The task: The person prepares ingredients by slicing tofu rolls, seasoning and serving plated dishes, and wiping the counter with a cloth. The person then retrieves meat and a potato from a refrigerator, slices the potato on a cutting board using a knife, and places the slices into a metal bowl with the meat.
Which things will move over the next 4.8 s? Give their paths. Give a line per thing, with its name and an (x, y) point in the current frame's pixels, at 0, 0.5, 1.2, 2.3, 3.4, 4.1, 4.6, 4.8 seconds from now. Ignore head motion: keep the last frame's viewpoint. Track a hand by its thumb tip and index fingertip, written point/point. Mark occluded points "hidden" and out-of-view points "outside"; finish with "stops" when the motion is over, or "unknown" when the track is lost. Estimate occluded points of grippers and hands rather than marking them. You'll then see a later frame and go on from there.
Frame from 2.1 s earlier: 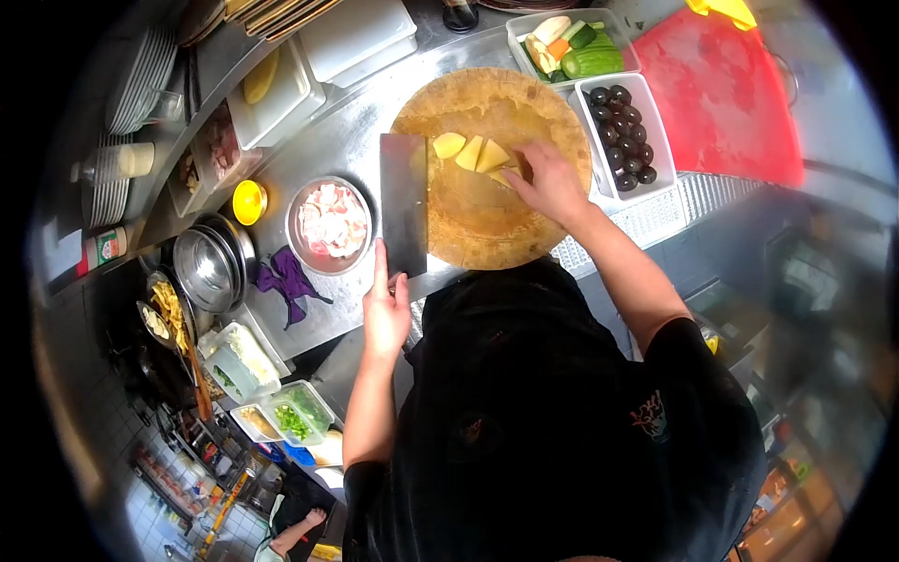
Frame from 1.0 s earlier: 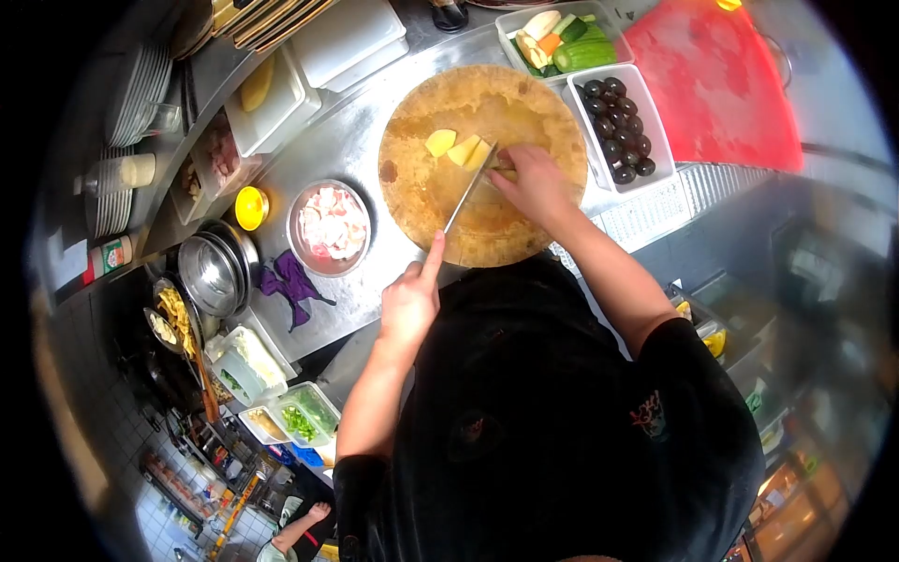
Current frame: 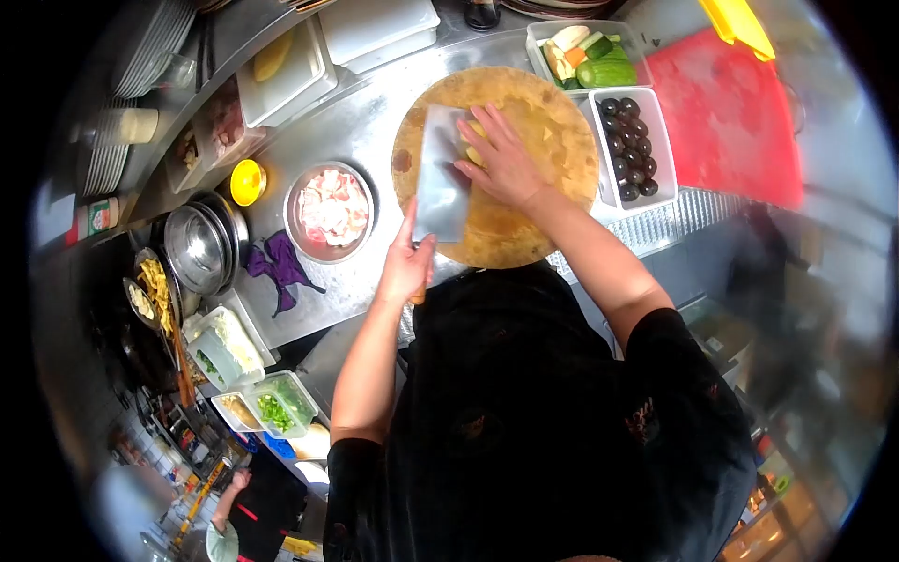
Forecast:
steel cleaver: (444, 176) (390, 206) (289, 266) (286, 278) (401, 182) (396, 180) (456, 172) (466, 176)
bunch of potato slices: (475, 142) (400, 174) (326, 214) stops
large peeled potato: (272, 56) (272, 56) (275, 60) (277, 50) (486, 156) (504, 184) (491, 163) (493, 163)
left hand: (434, 240)/(412, 202) (407, 262)/(380, 228) (319, 322)/(294, 312) (318, 331)/(290, 325) (391, 284)/(382, 237) (392, 287)/(383, 239) (414, 288)/(425, 240) (421, 291)/(435, 236)
right hand: (463, 163)/(460, 124) (377, 173)/(369, 151) (265, 72)/(282, 54) (252, 43)/(260, 52) (500, 158)/(511, 126) (498, 183)/(483, 127) (495, 196)/(508, 133) (497, 198)/(510, 133)

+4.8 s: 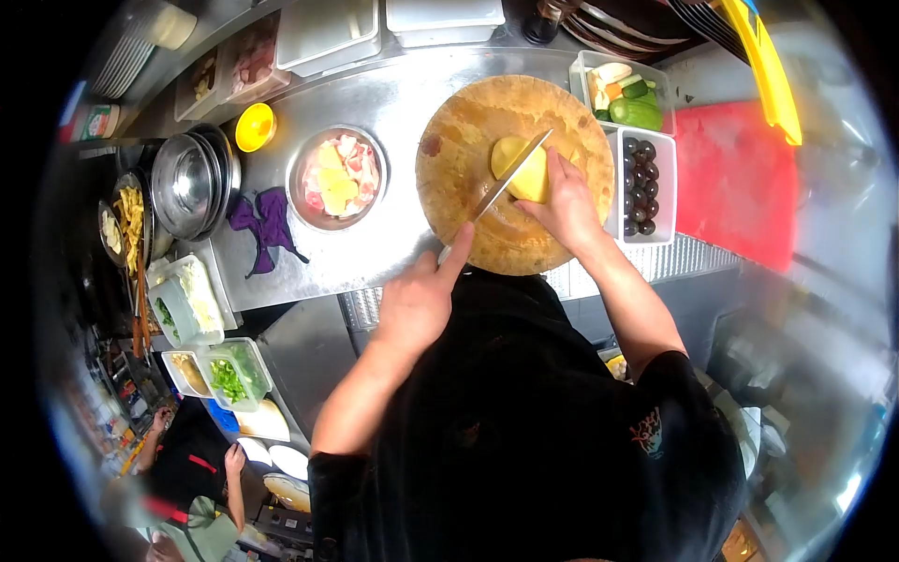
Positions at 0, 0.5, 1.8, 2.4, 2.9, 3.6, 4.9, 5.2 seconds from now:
steel cleaver: (508, 176) (505, 174) (297, 240) (344, 211) (481, 206) (499, 192) (419, 111) (417, 128)
large peeled potato: (523, 170) (519, 172) (369, 67) (317, 19) stops
potato end piece: hidden hidden (463, 150) (473, 147) (512, 187) (510, 186) (470, 167) (467, 169)
left hand: (433, 280)/(465, 227) (431, 282)/(464, 223) (324, 313)/(282, 291) (350, 290)/(319, 258) (421, 278)/(454, 233) (434, 276)/(468, 228) (385, 197)/(405, 147) (375, 229)/(387, 171)
right hand: (521, 204)/(551, 147) (524, 204)/(549, 146) (321, 62)/(340, 66) (490, 149)/(464, 130) (528, 214)/(525, 200) (527, 212)/(521, 197) (474, 182)/(480, 147) (475, 185)/(469, 150)

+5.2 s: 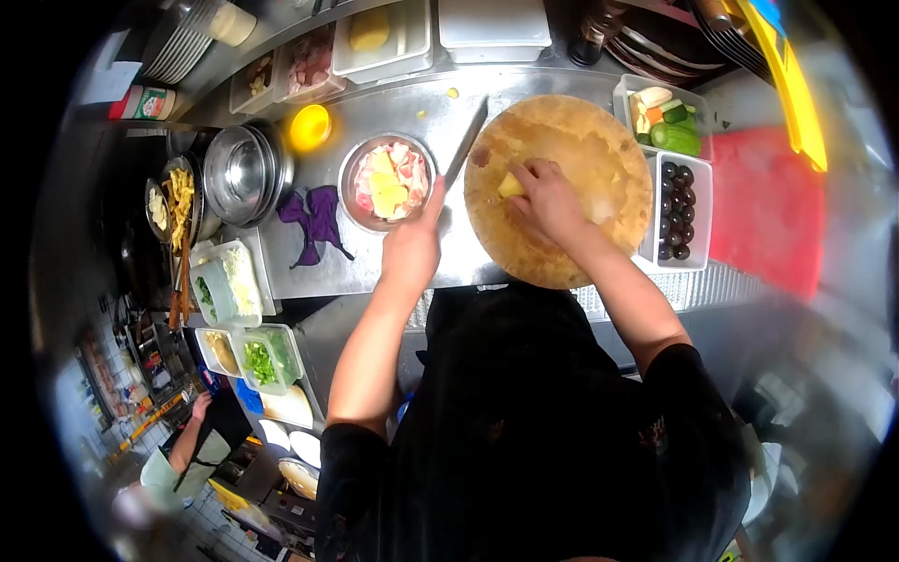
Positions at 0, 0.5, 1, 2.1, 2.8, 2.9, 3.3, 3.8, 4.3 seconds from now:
steel cleaver: (466, 142) (480, 209) (317, 238) (323, 206) (323, 206) (323, 206) (323, 206) (326, 196) (328, 195)
metal bowl of sliced meat: (388, 181) (388, 181) (387, 181) (297, 397) (239, 394) (238, 397) (229, 409) (235, 399) (235, 399)
bunch of potato slices: (385, 183) (385, 183) (385, 183) (297, 405) (236, 396) (235, 400) (226, 412) (234, 400) (234, 400)
potato end piece: (511, 184) (499, 179) (389, 166) hidden hidden hidden hidden hidden hidden
left hand: (422, 233)/(437, 180) (456, 268)/(445, 229) (345, 296)/(312, 275) (323, 426)/(314, 413) (244, 403)/(243, 403) (247, 403)/(241, 400) (237, 423)/(238, 430) (359, 259)/(343, 238) (343, 248)/(325, 228)
right hand: (518, 199)/(514, 166) (498, 192)/(501, 165) (417, 160)/(427, 140) (293, 375)/(286, 352) (320, 364)/(326, 344) (330, 361)/(337, 343) (383, 318)/(390, 299) (611, 184)/(618, 169) (479, 110)/(480, 96)

